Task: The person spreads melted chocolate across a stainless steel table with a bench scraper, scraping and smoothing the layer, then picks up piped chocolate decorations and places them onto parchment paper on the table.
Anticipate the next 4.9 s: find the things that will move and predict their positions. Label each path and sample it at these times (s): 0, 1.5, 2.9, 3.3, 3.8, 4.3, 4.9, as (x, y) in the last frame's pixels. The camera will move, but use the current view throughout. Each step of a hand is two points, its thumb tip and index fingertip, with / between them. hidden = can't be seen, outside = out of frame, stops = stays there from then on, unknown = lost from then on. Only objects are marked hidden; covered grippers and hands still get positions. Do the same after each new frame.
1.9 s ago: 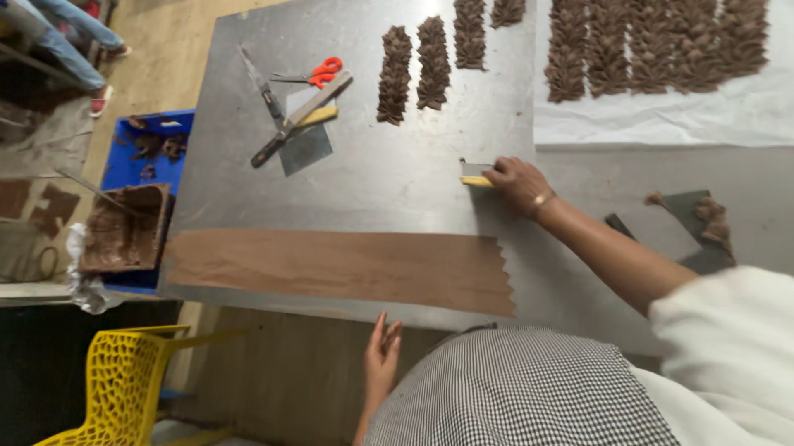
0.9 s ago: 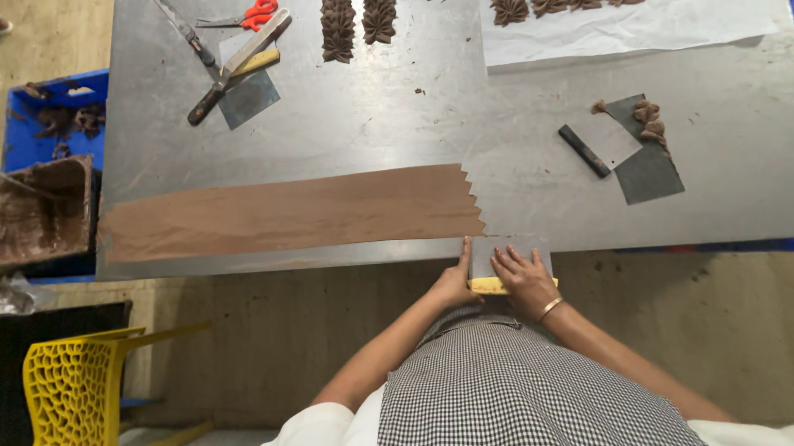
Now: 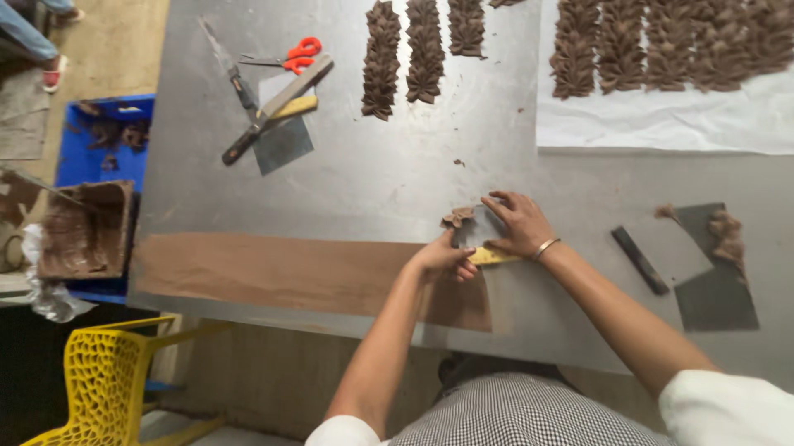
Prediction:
yellow-handled bench scraper: (499, 238) (502, 228) (476, 246) (458, 151) (456, 144) stops
black-handled bench scraper: (660, 253) (660, 253) (660, 253) (660, 253) (585, 276) (566, 289) (566, 289)
dark metal scraper plate with chocolate scraps: (716, 266) (716, 266) (716, 266) (716, 266) (716, 266) (700, 246) (525, 296)
chocolate flower decoration: (458, 218) (468, 265) (764, 72) (778, 65) stops
left hand: (475, 249)/(471, 232) (458, 254)/(431, 216) (460, 276)/(481, 255) (434, 190)/(446, 154) (415, 271)/(422, 240) (379, 285)/(379, 263) (372, 306)/(377, 281)
right hand: (486, 242)/(478, 201) (483, 249)/(480, 238) (727, 94)/(764, 80) (676, 202)/(677, 192) (558, 291)/(551, 274) (669, 281)/(699, 258) (550, 292)/(551, 273)

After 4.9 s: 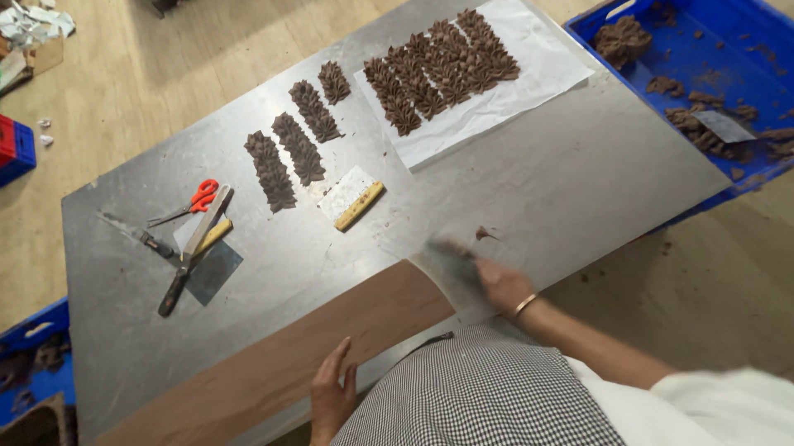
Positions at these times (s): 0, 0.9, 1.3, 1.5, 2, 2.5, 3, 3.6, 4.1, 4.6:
yellow-handled bench scraper: (352, 199) (352, 199) (352, 199) (352, 199) (352, 199) (352, 199) (352, 199) (352, 199) (352, 199) (450, 248)
black-handled bench scraper: (494, 258) (508, 298) (488, 331) (486, 329) (478, 316) (468, 299) (452, 280) (453, 231) (521, 194) (521, 194)
dark metal scraper plate with chocolate scraps: (459, 273) (552, 180) stops
left hand: (354, 364)/(347, 338) (396, 363)/(395, 350) (462, 345)/(464, 321) (457, 344)/(460, 322) (456, 331)/(455, 310) (439, 312)/(441, 292) (421, 299)/(426, 280) (397, 274)/(395, 251) outside/(338, 431) (363, 434)/(344, 411)
right hand: (485, 270)/(478, 257) (512, 316)/(487, 292) (477, 344)/(471, 316) (476, 344)/(469, 316) (471, 323)/(463, 304) (457, 304)/(446, 286) (438, 292)/(426, 273) (436, 225)/(430, 219) (372, 223)/(354, 218) (448, 268)/(438, 259)

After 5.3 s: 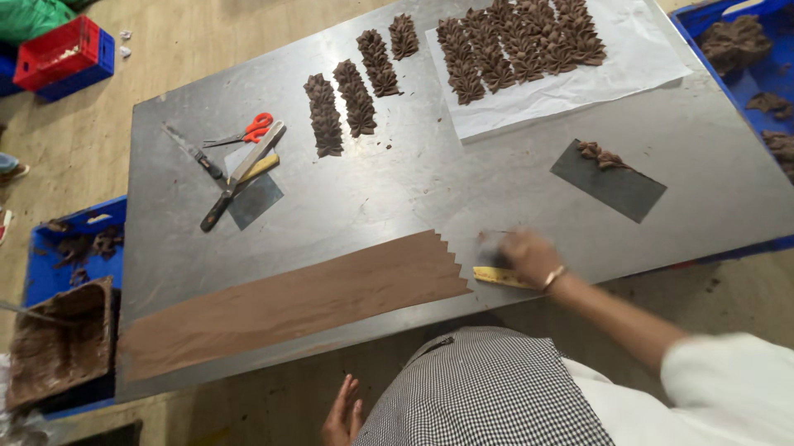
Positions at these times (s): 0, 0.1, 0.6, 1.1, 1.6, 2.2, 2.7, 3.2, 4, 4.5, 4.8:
yellow-handled bench scraper: (509, 265) (509, 265) (520, 267) (501, 318) (502, 297) (441, 231) (438, 223) stops
black-handled bench scraper: (509, 248) (498, 254) (538, 168) stops
chocolate flower decoration: hidden hidden hidden hidden (459, 287) (407, 222) (413, 199) (419, 225) (427, 212) (482, 161) (563, 107)
left hand: (358, 400)/(347, 374) (353, 402)/(344, 375) (428, 363)/(399, 321) (485, 359)/(452, 297) (488, 338)/(448, 288) (433, 259)/(424, 247) (424, 234)/(418, 223) (409, 216)/(377, 211) (411, 224)/(392, 206) (369, 213)/(352, 193) (343, 257)/(331, 245)
right hand: (513, 250)/(506, 243) (491, 263)/(496, 253) (513, 309)/(501, 274) (505, 348)/(484, 316) (506, 316)/(479, 289) (443, 249)/(429, 208) (429, 210)/(420, 201) (438, 228)/(429, 218) (435, 227)/(430, 215) (475, 190)/(465, 182) (562, 129)/(560, 124)

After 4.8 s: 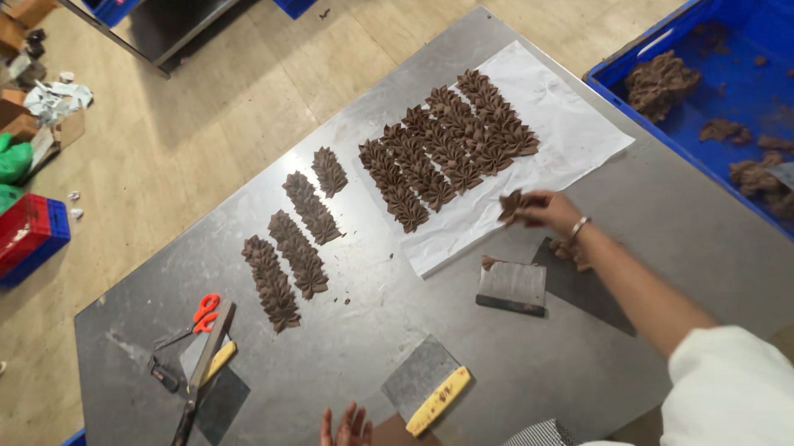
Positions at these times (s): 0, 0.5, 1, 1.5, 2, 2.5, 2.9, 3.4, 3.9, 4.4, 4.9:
yellow-handled bench scraper: (427, 384) (427, 384) (424, 371) (366, 331) stops
black-handled bench scraper: (511, 287) (511, 287) (511, 287) (518, 364) (528, 388) (528, 388) (528, 388) (528, 388) (530, 402) outside outside
dark metal scraper plate with chocolate scraps: (583, 282) (583, 282) (583, 282) (583, 282) (581, 260) (583, 260) (578, 257) (534, 299) (566, 314) stops
chocolate flower decoration: (512, 206) (526, 153) stops
left hand: (339, 415)/(323, 399) (357, 421)/(342, 403) (435, 407)/(438, 371) (398, 424)/(386, 392) outside outside outside outside outside outside/(472, 442) outside
right hand: (520, 211)/(516, 202) (528, 163)/(532, 153) (543, 223)/(546, 216) (521, 381)/(503, 364) (601, 272)/(602, 242) (598, 266)/(593, 246) (593, 252)/(585, 237) (550, 279)/(560, 282) (532, 427)/(510, 400) outside/(494, 426) outside/(490, 435)

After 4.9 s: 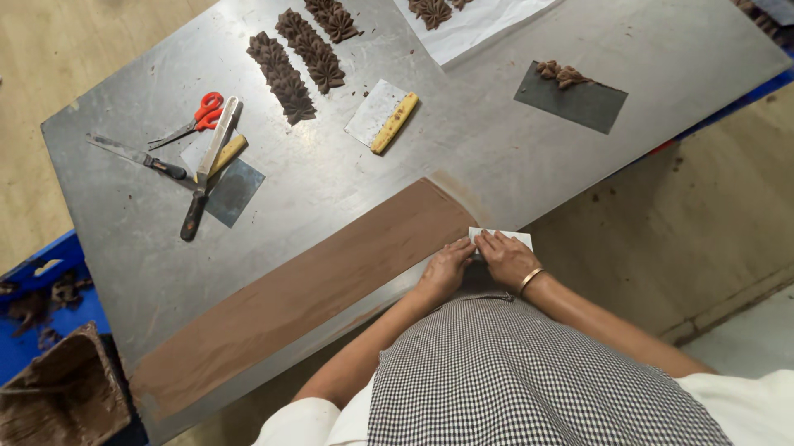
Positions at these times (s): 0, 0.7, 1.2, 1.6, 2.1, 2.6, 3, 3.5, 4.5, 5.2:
yellow-handled bench scraper: (382, 116) (382, 116) (382, 116) (382, 116) (382, 116) (382, 116) (383, 123) (533, 235) (442, 172) (423, 164)
black-handled bench scraper: (500, 245) (488, 219) (477, 217) (468, 200) (463, 160) (527, 128) stops
chocolate flower decoration: hidden hidden hidden hidden hidden hidden hidden hidden (408, 187) (383, 178)
left hand: (468, 262)/(472, 246) (459, 240)/(459, 223) (443, 228)/(449, 212) (435, 221)/(437, 205) (417, 203)/(410, 179) (367, 355)/(349, 341) (382, 334)/(356, 323) (499, 289)/(454, 244) (448, 214)/(418, 192) (414, 206)/(392, 191)
right hand: (489, 260)/(480, 237) (475, 229)/(464, 212) (463, 225)/(451, 206) (452, 213)/(439, 196) (446, 167)/(432, 153) (408, 151)/(387, 142) (397, 134)/(382, 135) (537, 265)/(511, 237) (444, 197)/(421, 182) (396, 185)/(385, 180)

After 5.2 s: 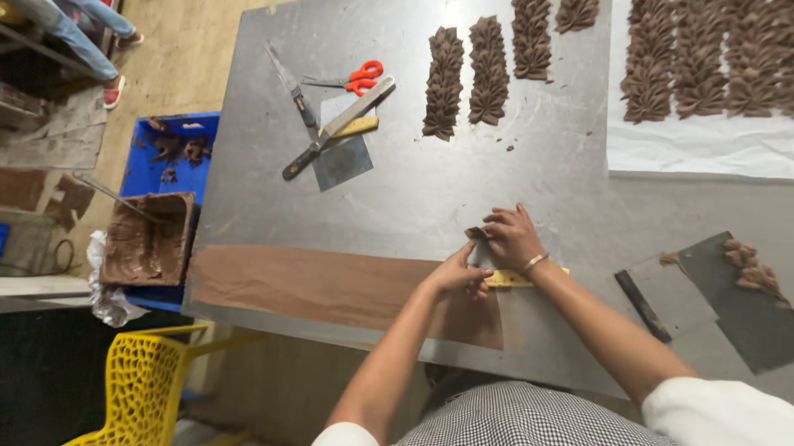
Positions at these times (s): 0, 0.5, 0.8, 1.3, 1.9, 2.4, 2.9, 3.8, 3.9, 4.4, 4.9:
black-handled bench scraper: (665, 296) (665, 296) (665, 296) (665, 296) (665, 296) (665, 296) (665, 296) (570, 335) (576, 345) stops
dark metal scraper plate with chocolate scraps: (742, 301) (742, 301) (742, 301) (742, 301) (742, 301) (742, 301) (742, 301) (742, 301) (742, 301) (746, 283) (538, 333)
chocolate flower decoration: (478, 234) (509, 268) (511, 281) (528, 283) (734, 183) (715, 121) (634, 129) (652, 116) stops
left hand: (490, 272)/(480, 238) (503, 263)/(489, 223) (510, 269)/(488, 228) (519, 270)/(486, 214) (415, 248)/(408, 232) (417, 276)/(411, 255) (450, 293)/(443, 264) (429, 315)/(434, 287) (403, 318)/(408, 292) (379, 335)/(385, 313) (388, 338)/(397, 316)
right hand: (487, 240)/(480, 228) (525, 266)/(524, 259) (529, 270)/(530, 262) (524, 274)/(518, 259) (713, 198)/(710, 190) (695, 139)/(697, 134) (620, 140)/(641, 132) (554, 335)/(552, 321) (595, 328)/(594, 314) (752, 308)/(764, 281) (569, 328)/(571, 302)

